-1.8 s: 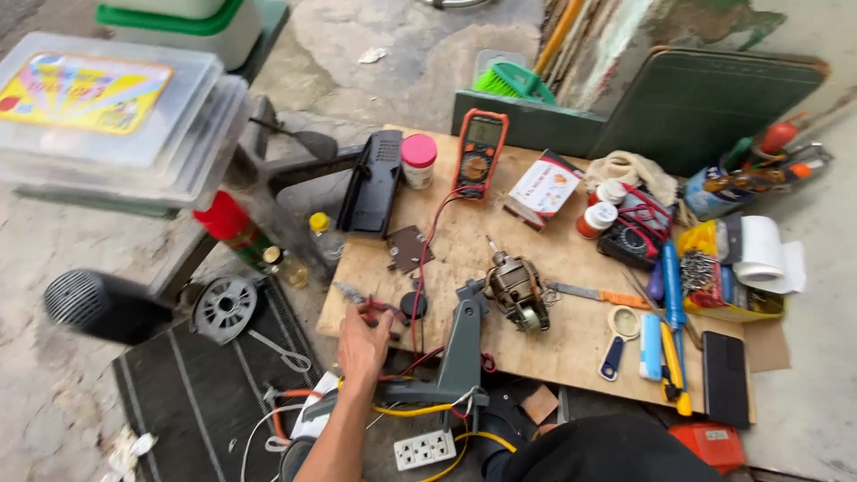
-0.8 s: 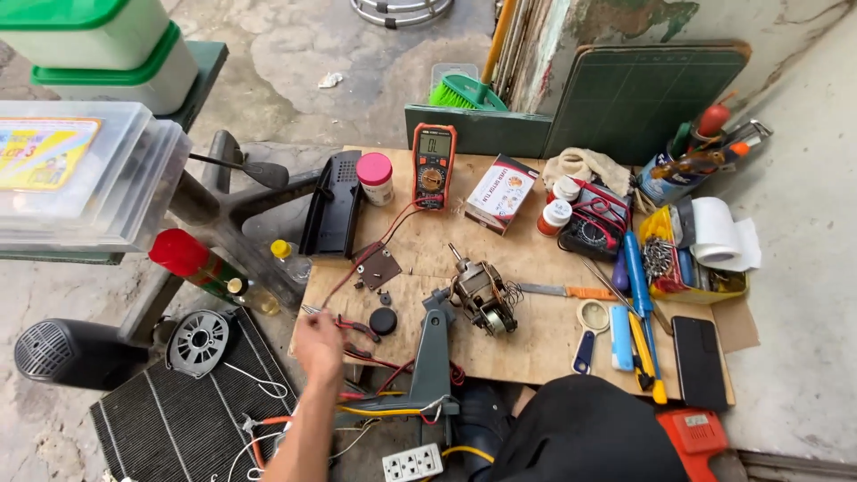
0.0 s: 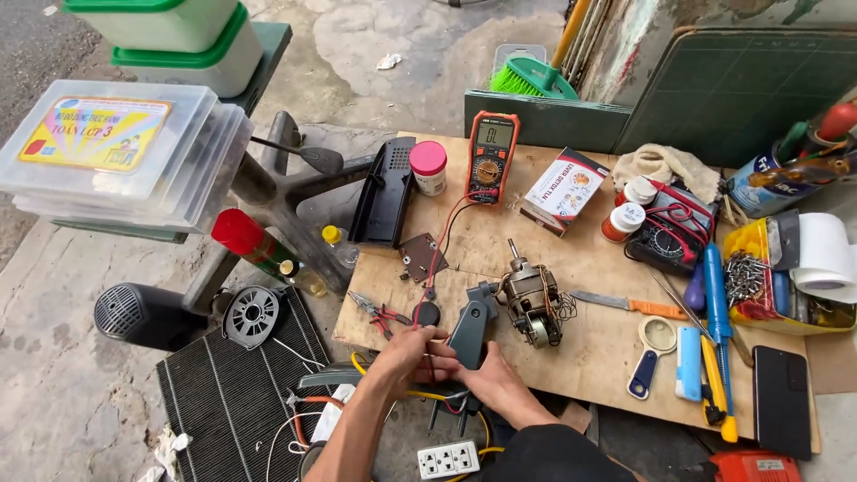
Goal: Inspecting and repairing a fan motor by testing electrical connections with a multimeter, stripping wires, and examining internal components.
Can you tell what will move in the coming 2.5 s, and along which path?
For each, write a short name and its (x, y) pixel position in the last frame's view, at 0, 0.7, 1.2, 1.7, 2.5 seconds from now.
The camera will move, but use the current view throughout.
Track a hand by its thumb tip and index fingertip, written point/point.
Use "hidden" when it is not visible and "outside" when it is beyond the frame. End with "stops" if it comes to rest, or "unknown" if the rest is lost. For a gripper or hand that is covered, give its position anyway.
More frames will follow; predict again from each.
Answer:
red and black multimeter test leads: (426, 315) (352, 275) (362, 304) stops
grey fan stand with yellow wire: (463, 353) (500, 377) (497, 346) (487, 381) (487, 381)
left hand: (431, 330)/(446, 335) (356, 269)/(342, 257) (528, 359)/(523, 335) (504, 306)/(506, 300) (485, 299)/(482, 303)
right hand: (457, 368)/(490, 349) (513, 393)/(517, 378) (575, 339)/(571, 318) (518, 367)/(506, 351) (674, 401)/(667, 394)

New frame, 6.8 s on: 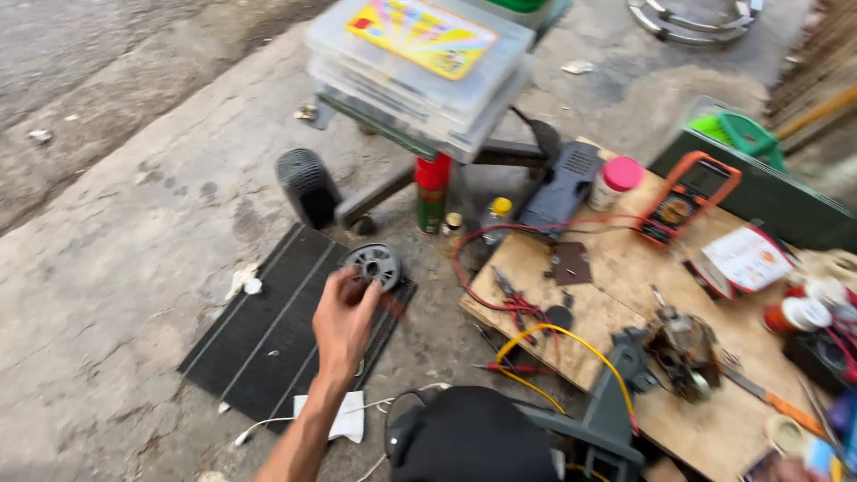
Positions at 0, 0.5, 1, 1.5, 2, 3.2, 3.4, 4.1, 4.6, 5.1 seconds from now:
orange-handled cutting pliers: (382, 296) outside (713, 417) (713, 398) (717, 396) (678, 370) (680, 368) (692, 364) stops
metal fan motor: (684, 351) (684, 351) (684, 351) (684, 351) (684, 351) (682, 336) (682, 335) (689, 334) stops
left hand: (378, 290)/(367, 280) outside (680, 362)/(667, 346) (679, 359)/(656, 350) (678, 360)/(669, 357) (650, 336)/(643, 334) (648, 335)/(642, 335) (654, 332)/(646, 336) stops
right hand: (781, 440)/(781, 439) (801, 355)/outside (702, 425)/(690, 424) (703, 403)/(693, 403) (699, 398)/(690, 399) (671, 379)/(661, 389) (670, 377)/(660, 390) (682, 371)/(677, 389) (680, 368)/(674, 383) (679, 367)/(681, 387)

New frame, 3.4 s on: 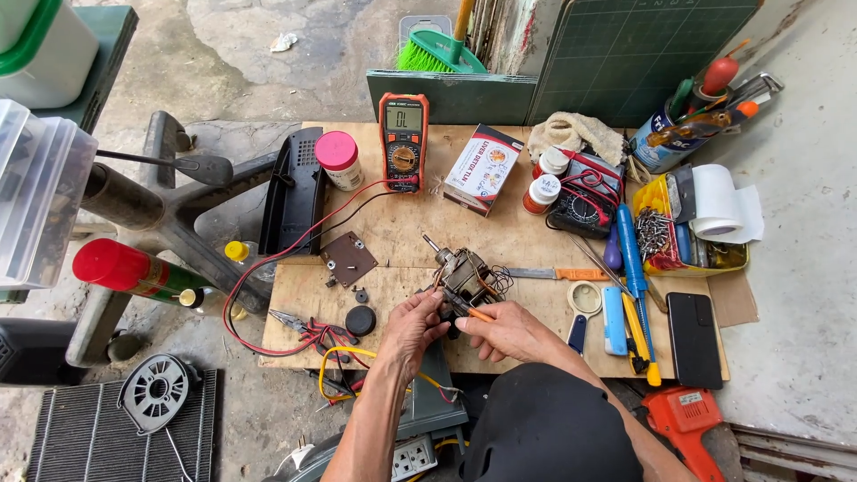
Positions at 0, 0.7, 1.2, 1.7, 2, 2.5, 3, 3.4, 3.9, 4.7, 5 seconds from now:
orange-handled cutting pliers: (473, 311) (475, 303) (475, 303) (474, 304) (474, 306) (487, 278) (462, 253) (466, 253) (471, 256) stops
left hand: (439, 294)/(441, 292) (440, 290)/(442, 293) (437, 289)/(441, 294) (439, 291)/(443, 295) (436, 290)/(439, 292) (437, 292)/(438, 293) (449, 289)/(450, 291) (456, 281)/(459, 288) (451, 298)/(455, 300) stops
right hand: (466, 326)/(469, 339) (468, 317)/(475, 334) (467, 315)/(473, 329) (465, 316)/(477, 330) (467, 314)/(480, 330) (471, 287)/(472, 296) (455, 267)/(457, 277) (459, 271)/(461, 280) stops

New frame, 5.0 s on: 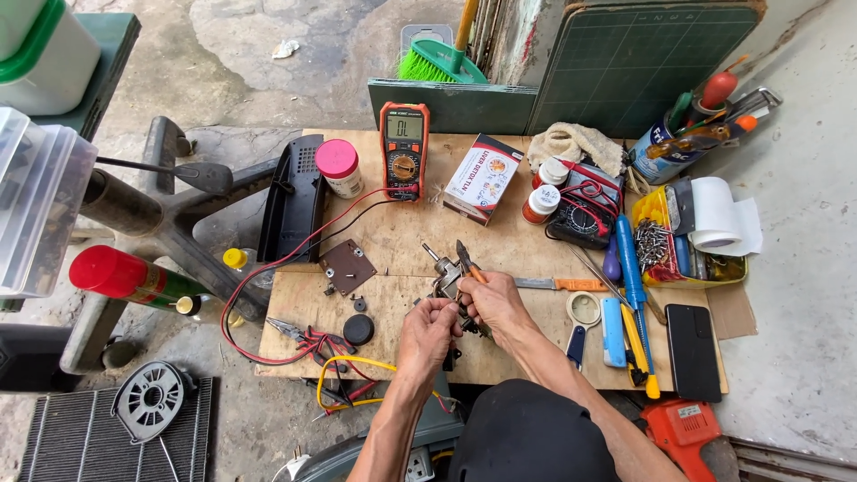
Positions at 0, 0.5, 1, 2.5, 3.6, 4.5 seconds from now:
orange-handled cutting pliers: (473, 269) (479, 307) (468, 316) (469, 322) (548, 315) (497, 357)
metal fan motor: (457, 284) (459, 286) (458, 283) (457, 286) (462, 307) (462, 307)
left hand: (454, 308)/(456, 309) (441, 305)/(444, 305) (434, 304)/(438, 304) (435, 307)/(440, 306) (463, 354)/(469, 341) (453, 347)/(456, 340)
right hand: (461, 281)/(460, 288) (465, 316)/(469, 331) (457, 328)/(459, 335) (457, 328)/(466, 343) (533, 328)/(525, 321) (480, 370)/(478, 349)

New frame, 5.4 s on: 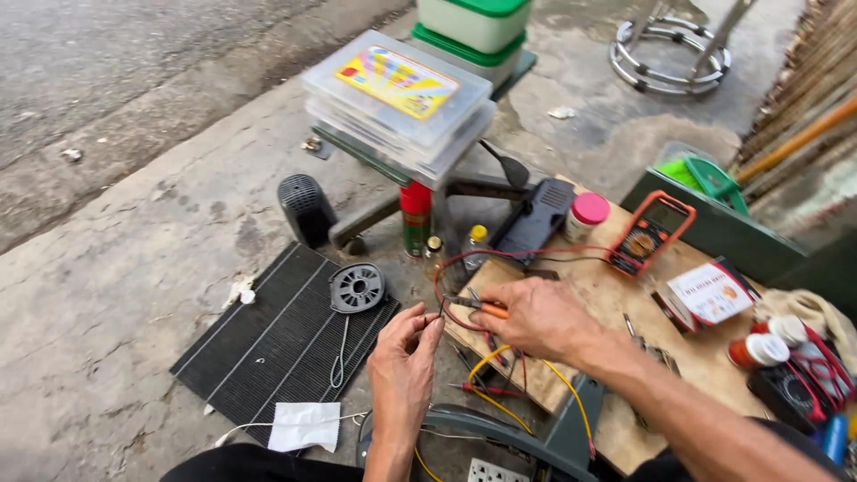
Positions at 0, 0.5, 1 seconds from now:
orange-handled cutting pliers: (485, 307) (462, 340) (475, 342)
left hand: (442, 326)/(442, 321) (425, 326)/(428, 309) (441, 330)/(444, 310)
right hand: (480, 316)/(502, 317) (451, 350)/(459, 328) (464, 352)/(473, 332)

